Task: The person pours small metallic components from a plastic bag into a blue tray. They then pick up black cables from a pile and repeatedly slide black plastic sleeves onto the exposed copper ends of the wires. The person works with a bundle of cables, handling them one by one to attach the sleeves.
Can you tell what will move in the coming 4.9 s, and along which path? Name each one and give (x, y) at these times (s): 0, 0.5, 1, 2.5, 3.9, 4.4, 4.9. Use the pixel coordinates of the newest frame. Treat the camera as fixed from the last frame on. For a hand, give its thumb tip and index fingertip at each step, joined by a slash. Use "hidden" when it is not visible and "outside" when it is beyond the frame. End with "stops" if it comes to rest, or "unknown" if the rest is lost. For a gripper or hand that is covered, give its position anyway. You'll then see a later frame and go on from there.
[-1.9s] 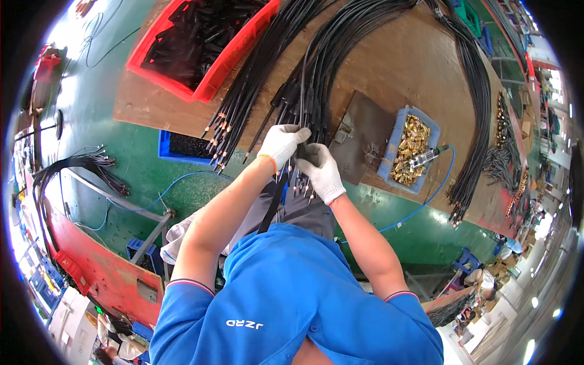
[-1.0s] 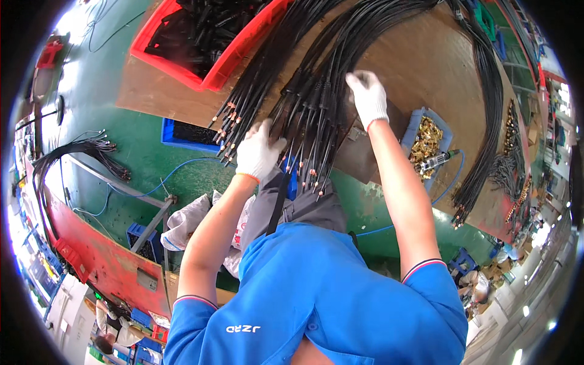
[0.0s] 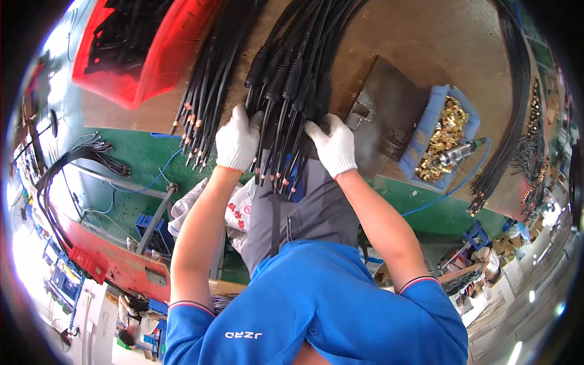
bundle of black cables with sleeves and copper ends: (299, 50) (294, 70) (298, 55) (294, 85) (297, 82) (289, 86) (295, 99)
left hand: (259, 114)/(243, 115) (250, 114)/(238, 105) (249, 91)/(238, 89) (296, 183)/(302, 187) (291, 175)/(297, 178) (181, 164)/(188, 158) (278, 190)/(267, 187)
right hand: (309, 125)/(320, 122) (312, 136)/(322, 120) (309, 114)/(317, 109) (314, 150)/(307, 150) (304, 152)/(293, 147) (303, 155)/(289, 152) (295, 152)/(270, 162)

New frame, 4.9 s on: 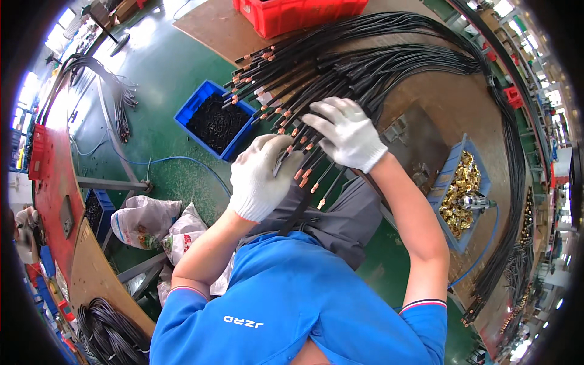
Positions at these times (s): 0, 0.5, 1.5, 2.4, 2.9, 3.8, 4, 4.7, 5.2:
bundle of black cables with sleeves and copper ends: (358, 78) (370, 74) (354, 78) (353, 76) (354, 75) (353, 73) (357, 71) (359, 69) (362, 72)
left hand: (294, 156)/(288, 141) (315, 143)/(314, 154) (261, 170)/(272, 174) (277, 171)/(284, 181) (248, 171)/(254, 185) (252, 176)/(259, 181) (243, 143)/(252, 142) (294, 139)/(282, 138) (275, 142)/(269, 144)
right hand: (326, 140)/(308, 116) (322, 138)/(313, 127) (323, 148)/(304, 122) (321, 145)/(305, 131) (320, 145)/(306, 131) (319, 153)/(310, 136) (312, 142)/(310, 118) (309, 125)/(304, 114) (311, 123)/(305, 115)

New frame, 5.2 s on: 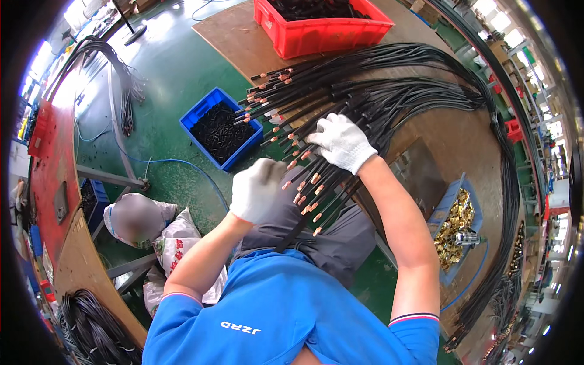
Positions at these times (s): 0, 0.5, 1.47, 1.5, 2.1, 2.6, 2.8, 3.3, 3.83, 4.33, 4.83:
left hand: (283, 166)/(277, 167) (278, 156)/(281, 169) (255, 166)/(262, 175) (245, 168)/(252, 176) (273, 133)/(276, 142) (282, 144)/(280, 162) (282, 149)/(280, 168) (243, 128)/(239, 127) (277, 132)/(280, 136) (252, 147)/(255, 151) (287, 135)/(282, 137)
right hand: (319, 151)/(314, 141) (319, 149)/(310, 138) (314, 148)/(308, 136) (313, 148)/(308, 135) (308, 133)/(304, 122) (308, 139)/(304, 124) (307, 140)/(304, 127) (306, 140)/(302, 128) stops

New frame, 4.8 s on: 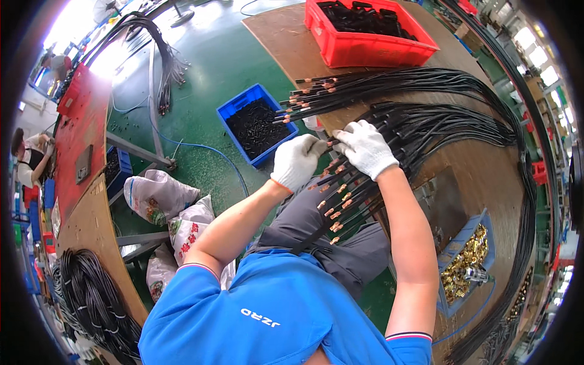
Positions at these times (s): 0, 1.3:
left hand: (322, 144)/(317, 144) (264, 237)/(260, 237)
right hand: (338, 147)/(337, 135) (392, 307)/(393, 305)

